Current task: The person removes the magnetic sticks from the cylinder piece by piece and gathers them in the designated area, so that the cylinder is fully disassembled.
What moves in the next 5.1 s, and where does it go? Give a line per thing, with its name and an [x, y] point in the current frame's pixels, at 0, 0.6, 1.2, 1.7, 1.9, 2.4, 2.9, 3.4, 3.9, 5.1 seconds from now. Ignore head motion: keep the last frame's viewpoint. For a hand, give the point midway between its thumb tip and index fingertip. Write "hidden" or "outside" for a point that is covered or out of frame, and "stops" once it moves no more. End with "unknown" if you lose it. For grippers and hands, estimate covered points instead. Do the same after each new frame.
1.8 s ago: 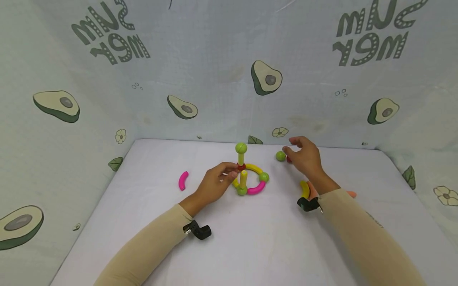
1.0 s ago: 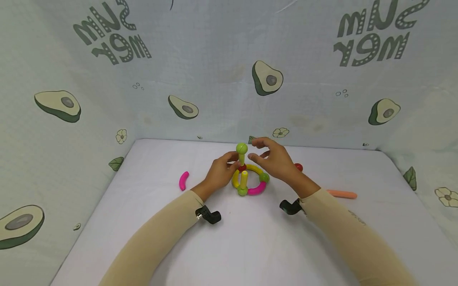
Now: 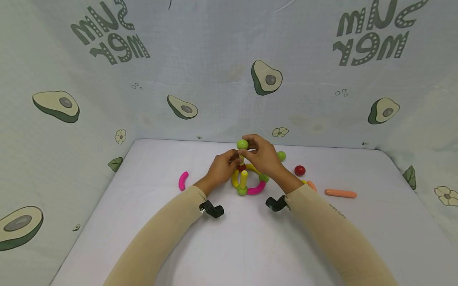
green magnetic ball: [243, 145] [250, 139] [274, 137] [291, 141] [296, 144] [304, 148] [306, 151] [305, 156] stops
left hand: [250, 157] [251, 158] [251, 158] [251, 158] [251, 158] [250, 158] [250, 157] [250, 157] [250, 157] [244, 171]
right hand: [249, 145] [258, 139] [283, 137] [301, 142] [306, 143] [313, 147] [317, 152] [316, 157] [317, 158] [298, 158]

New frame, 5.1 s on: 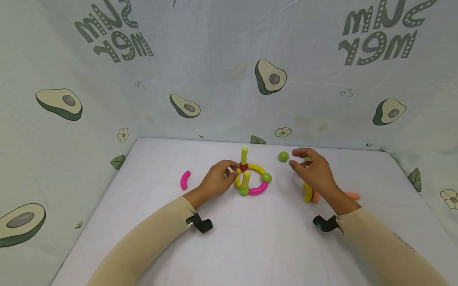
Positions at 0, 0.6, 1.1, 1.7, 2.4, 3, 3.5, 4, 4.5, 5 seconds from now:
straight yellow magnetic stick: [246, 180] [246, 180] [246, 179] [248, 178] [261, 171] [277, 174] [288, 175] [303, 174] [315, 176] [326, 178]
left hand: [247, 171] [252, 189] stops
right hand: [301, 159] [272, 177] [255, 178] [257, 177] [275, 169] [298, 179] [308, 178] [323, 178] [335, 179] [346, 181]

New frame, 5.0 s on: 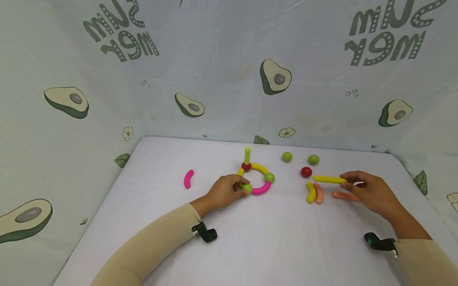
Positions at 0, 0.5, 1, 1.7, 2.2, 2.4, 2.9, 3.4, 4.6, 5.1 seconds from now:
straight yellow magnetic stick: [330, 180] [337, 181] [345, 183] [348, 188] [347, 190] [346, 190] [350, 190] stops
left hand: [257, 191] [257, 191] [257, 191] [257, 191] [257, 191] [257, 191] [251, 179] [253, 166] stops
right hand: [350, 182] [358, 184] [364, 186] [369, 189] [370, 191] [370, 189] [353, 172] [319, 163] [261, 153] [257, 153]

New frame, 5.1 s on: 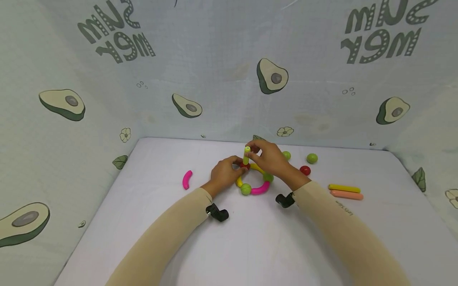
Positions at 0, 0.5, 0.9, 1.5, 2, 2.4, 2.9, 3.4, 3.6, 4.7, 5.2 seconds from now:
straight lime-green magnetic stick: [246, 155] [248, 155] [252, 147] [268, 153] [275, 156] [283, 158] [297, 162] [314, 166] [319, 168] [340, 176] [342, 180]
right hand: [255, 152] [257, 151] [264, 142] [285, 152] [294, 159] [302, 160] [316, 163] [333, 168] [338, 170] [361, 177] [364, 181]

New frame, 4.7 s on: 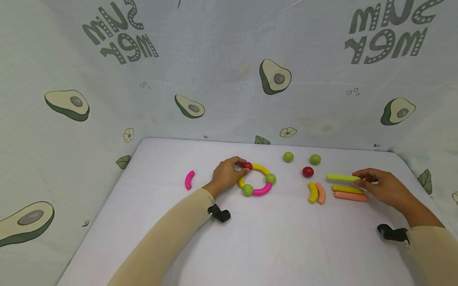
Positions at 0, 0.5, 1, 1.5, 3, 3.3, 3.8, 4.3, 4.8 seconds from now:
left hand: [256, 167] [256, 167] [256, 167] [256, 167] [252, 181] [252, 180] [260, 193] stops
right hand: [365, 179] [368, 183] [369, 182] [339, 171] [272, 197] stops

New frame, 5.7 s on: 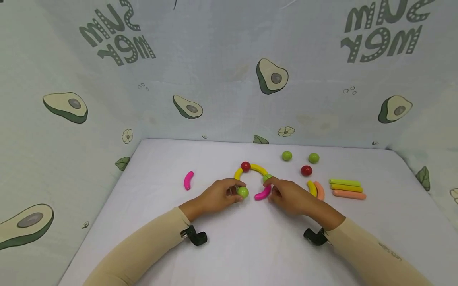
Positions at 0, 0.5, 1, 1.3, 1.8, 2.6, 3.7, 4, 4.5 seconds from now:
green magnetic ball: [243, 192] [230, 178] [215, 163] [207, 158] [199, 152] [195, 149] stops
left hand: [253, 194] [241, 180] [224, 164] [217, 159] [208, 153] [202, 150] [218, 156] [237, 177] [250, 197]

